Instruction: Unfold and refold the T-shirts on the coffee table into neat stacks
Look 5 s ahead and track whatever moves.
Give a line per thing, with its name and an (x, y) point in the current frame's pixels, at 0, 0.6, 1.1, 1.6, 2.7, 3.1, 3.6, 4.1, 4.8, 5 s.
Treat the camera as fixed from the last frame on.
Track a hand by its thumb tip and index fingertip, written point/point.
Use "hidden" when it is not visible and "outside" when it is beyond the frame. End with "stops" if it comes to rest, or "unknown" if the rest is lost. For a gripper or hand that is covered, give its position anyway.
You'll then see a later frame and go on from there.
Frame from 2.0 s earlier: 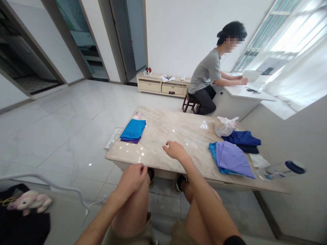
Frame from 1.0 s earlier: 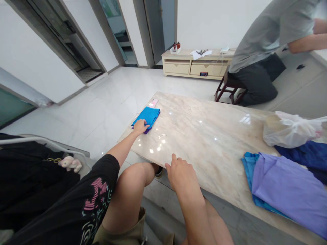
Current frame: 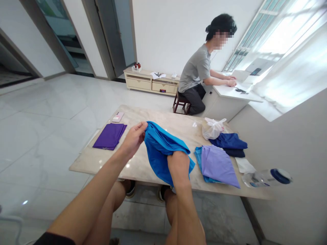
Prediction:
bright blue T-shirt with white logos: (163, 150) (150, 162) (157, 150) (151, 154) (161, 161) (158, 158) (160, 163) (161, 153) (159, 159) (157, 155)
left hand: (150, 123)/(148, 130) (160, 141)/(156, 146) (123, 121)/(123, 127) (90, 118)/(96, 123) (155, 154)/(157, 150) (168, 169)/(174, 165) (175, 147)/(177, 146) (160, 137)/(158, 137) (167, 143)/(167, 145) (161, 136)/(160, 138)
right hand: (174, 154)/(172, 145) (156, 159)/(153, 155) (191, 139)/(186, 143) (207, 140)/(202, 142) (187, 152)/(187, 145) (190, 157)/(189, 153) (180, 161)/(189, 151) (183, 149)/(181, 149) (168, 149)/(171, 144) (168, 156)/(169, 155)

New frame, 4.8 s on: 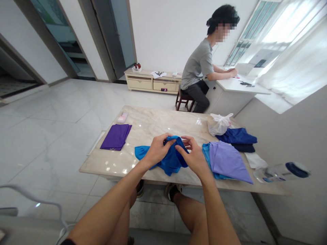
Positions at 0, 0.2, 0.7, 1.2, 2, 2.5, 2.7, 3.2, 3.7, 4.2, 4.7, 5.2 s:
bright blue T-shirt with white logos: (169, 157) (166, 153) (167, 158) (159, 197) outside (147, 218) (154, 170) (160, 153) (162, 144) (164, 138) stops
left hand: (176, 139)/(176, 142) (170, 132)/(169, 135) (156, 148)/(149, 149) (116, 186)/(117, 181) outside/(25, 230) (64, 198)/(75, 195) (94, 143)/(100, 144) (147, 146)/(145, 139) (153, 130)/(151, 124) (131, 217)/(139, 197) (129, 238)/(138, 216) (124, 229)/(132, 207)
right hand: (177, 145)/(179, 140) (176, 153)/(177, 153) (192, 147)/(187, 147) (201, 193)/(192, 186) outside/(283, 234) (239, 206)/(233, 203) (216, 147)/(215, 150) (173, 149)/(178, 143) (172, 131)/(177, 126) (175, 220)/(179, 199) (179, 230)/(185, 205) (178, 227)/(184, 203)

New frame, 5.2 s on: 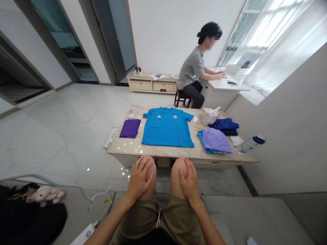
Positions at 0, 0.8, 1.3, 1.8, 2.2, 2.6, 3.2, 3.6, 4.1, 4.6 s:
left hand: (150, 172)/(153, 161) (149, 174)/(152, 163) (148, 171)/(150, 162) (148, 172)/(150, 161) (150, 173)/(152, 162) (146, 168)/(148, 159) (142, 167)/(145, 159) (143, 147)/(144, 147) (144, 143)/(143, 143) (138, 149)/(138, 150)
right hand: (181, 169)/(184, 159) (182, 171)/(186, 160) (190, 168)/(192, 160) (196, 169)/(198, 162) (199, 168)/(200, 162) (197, 168)/(199, 162) (196, 168)/(198, 163) (194, 153)/(193, 153) (189, 148)/(188, 146) (192, 151)/(191, 153)

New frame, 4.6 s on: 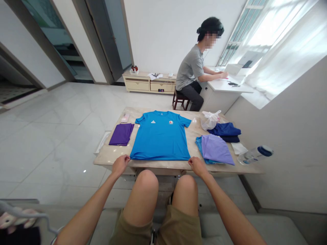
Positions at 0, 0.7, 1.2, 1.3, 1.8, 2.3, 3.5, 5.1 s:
bright blue T-shirt with white logos: (161, 136) (159, 138) (159, 137) (159, 137) (160, 142) (160, 142) (164, 152) (164, 152)
left hand: (129, 159)/(129, 160) (131, 165)/(130, 160) (131, 162)/(131, 163) (130, 161)/(131, 161) (133, 168)/(133, 167) (137, 160)/(138, 154) (139, 162)/(142, 157) (146, 175)/(151, 175)
right hand: (189, 161)/(189, 163) (189, 163)/(185, 157) (190, 163)/(189, 163) (191, 162)/(190, 162) (196, 168)/(190, 166) (188, 162)/(181, 154) (183, 163)/(181, 160) (174, 160)/(174, 162)

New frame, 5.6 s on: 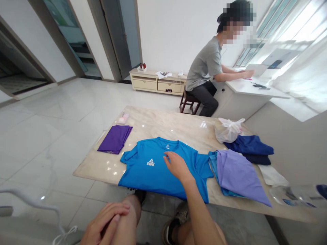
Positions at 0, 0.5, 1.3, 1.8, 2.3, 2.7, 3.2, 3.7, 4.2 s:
right hand: (164, 158)/(164, 155) (172, 164)/(172, 159) (175, 169)/(175, 163) (175, 170)/(176, 167) (174, 170)/(176, 165) (174, 169)/(175, 165) (172, 172)/(173, 165) (172, 171)/(173, 166) (177, 170)/(177, 168)

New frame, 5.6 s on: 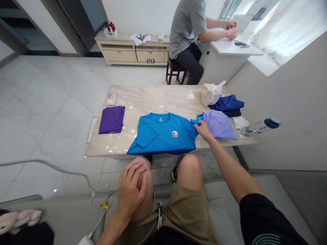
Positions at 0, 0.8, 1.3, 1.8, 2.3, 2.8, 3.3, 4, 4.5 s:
bright blue T-shirt with white logos: hidden (160, 134) (160, 135) (158, 105) (158, 122) (157, 124) stops
left hand: (144, 176)/(149, 168) (140, 127)/(139, 126) (144, 120)/(142, 119) (135, 74)/(129, 74) (130, 135)/(129, 135) (147, 162)/(151, 164) (137, 168)/(143, 167) (139, 168)/(144, 168) (154, 162)/(157, 163)

